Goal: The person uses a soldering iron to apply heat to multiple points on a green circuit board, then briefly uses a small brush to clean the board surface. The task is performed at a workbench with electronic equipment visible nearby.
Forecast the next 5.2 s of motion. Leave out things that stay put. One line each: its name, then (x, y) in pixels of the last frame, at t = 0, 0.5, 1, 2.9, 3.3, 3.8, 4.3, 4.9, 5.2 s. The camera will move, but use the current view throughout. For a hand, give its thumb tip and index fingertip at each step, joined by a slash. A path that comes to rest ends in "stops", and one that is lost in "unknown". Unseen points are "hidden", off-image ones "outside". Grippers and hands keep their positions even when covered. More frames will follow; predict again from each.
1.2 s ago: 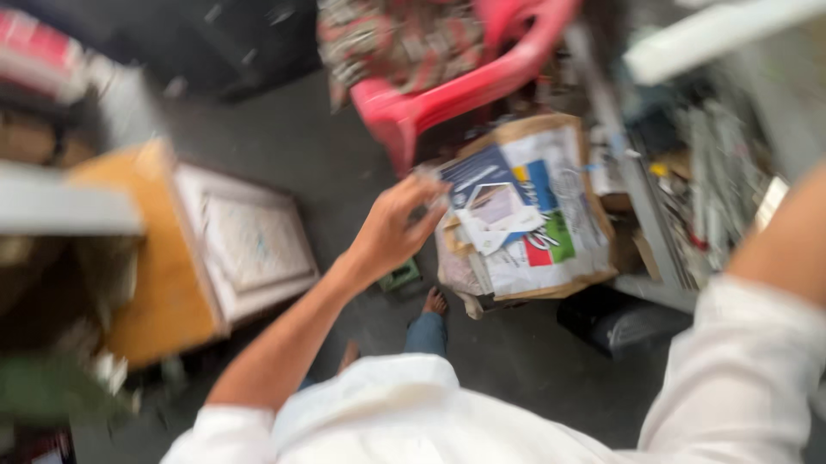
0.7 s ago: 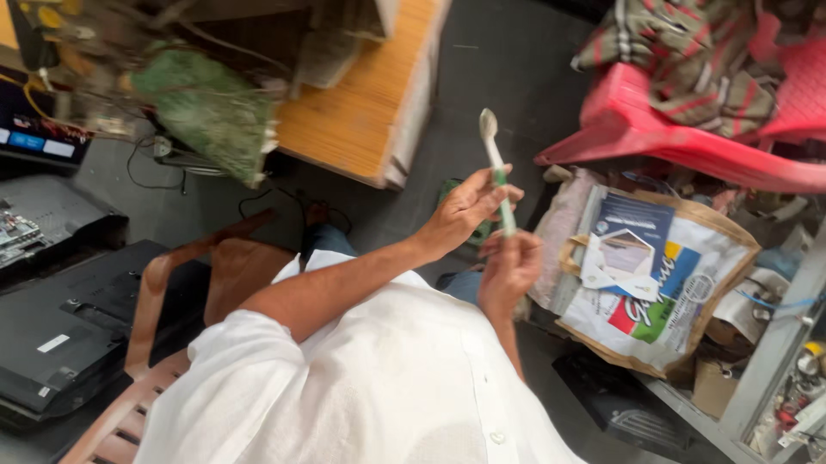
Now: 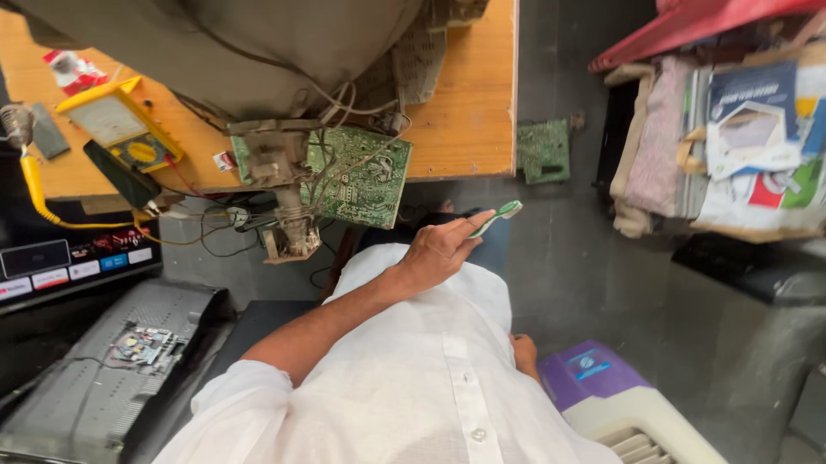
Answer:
green and white toothbrush: (488, 223) (477, 232) (481, 243) (184, 310) (335, 330) (364, 330) (303, 222) (290, 202) (290, 201)
yellow soldering iron: (30, 170) hidden hidden (203, 271) (302, 301) (355, 283) (353, 276) (341, 276) (335, 278)
left hand: (478, 242)/(492, 210) (484, 235)/(489, 227) (483, 249)/(484, 243) (185, 282)/(187, 278) (345, 305)/(335, 300) (377, 313)/(366, 306) (308, 229)/(303, 208) (296, 192)/(303, 192) (304, 192)/(307, 190)
right hand: (504, 315)/(513, 330) (502, 286)/(516, 295) (508, 282)/(511, 285) (337, 255)/(325, 251) (328, 276)/(319, 276) (372, 259)/(372, 251) (376, 259)/(377, 256) (370, 256)/(364, 261) (372, 259)/(357, 262)

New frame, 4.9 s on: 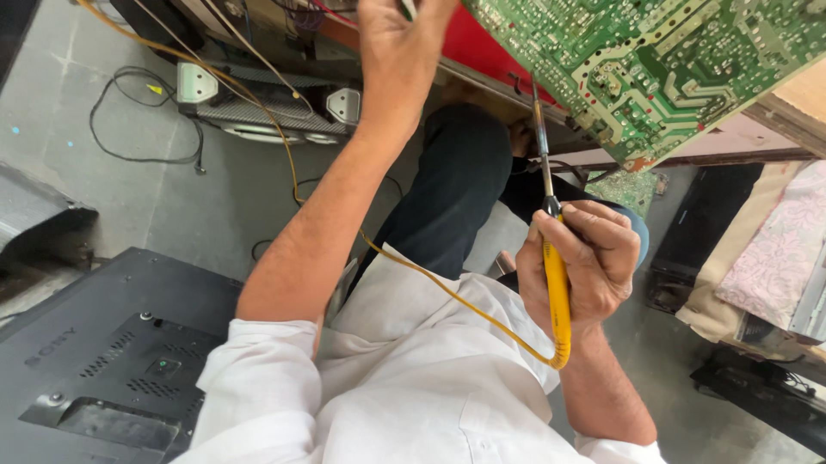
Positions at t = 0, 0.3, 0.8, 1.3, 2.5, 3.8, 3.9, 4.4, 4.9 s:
green and white toothbrush: (407, 8) (408, 7) (410, 6) (413, 5) (451, 63) (459, 80) (460, 81) (459, 80) (369, 43)
yellow soldering iron: (552, 222) (543, 222) (546, 222) (541, 222) (541, 223) (536, 214) (534, 210) (529, 210) (519, 207)
left hand: outside/(447, 3) outside/(457, 5) outside/(465, 6) (475, 3)/(467, 7) (503, 71)/(515, 47) (504, 67)/(517, 59) (504, 67)/(517, 62) (502, 67)/(515, 62) (405, 6)/outside
right hand: (537, 217)/(540, 218) (529, 227)/(520, 216) (535, 229)/(520, 218) (523, 228)/(516, 216) (531, 230)/(520, 216) (527, 222)/(513, 207) (524, 219)/(511, 204) (517, 220)/(502, 202) (505, 213)/(491, 194)

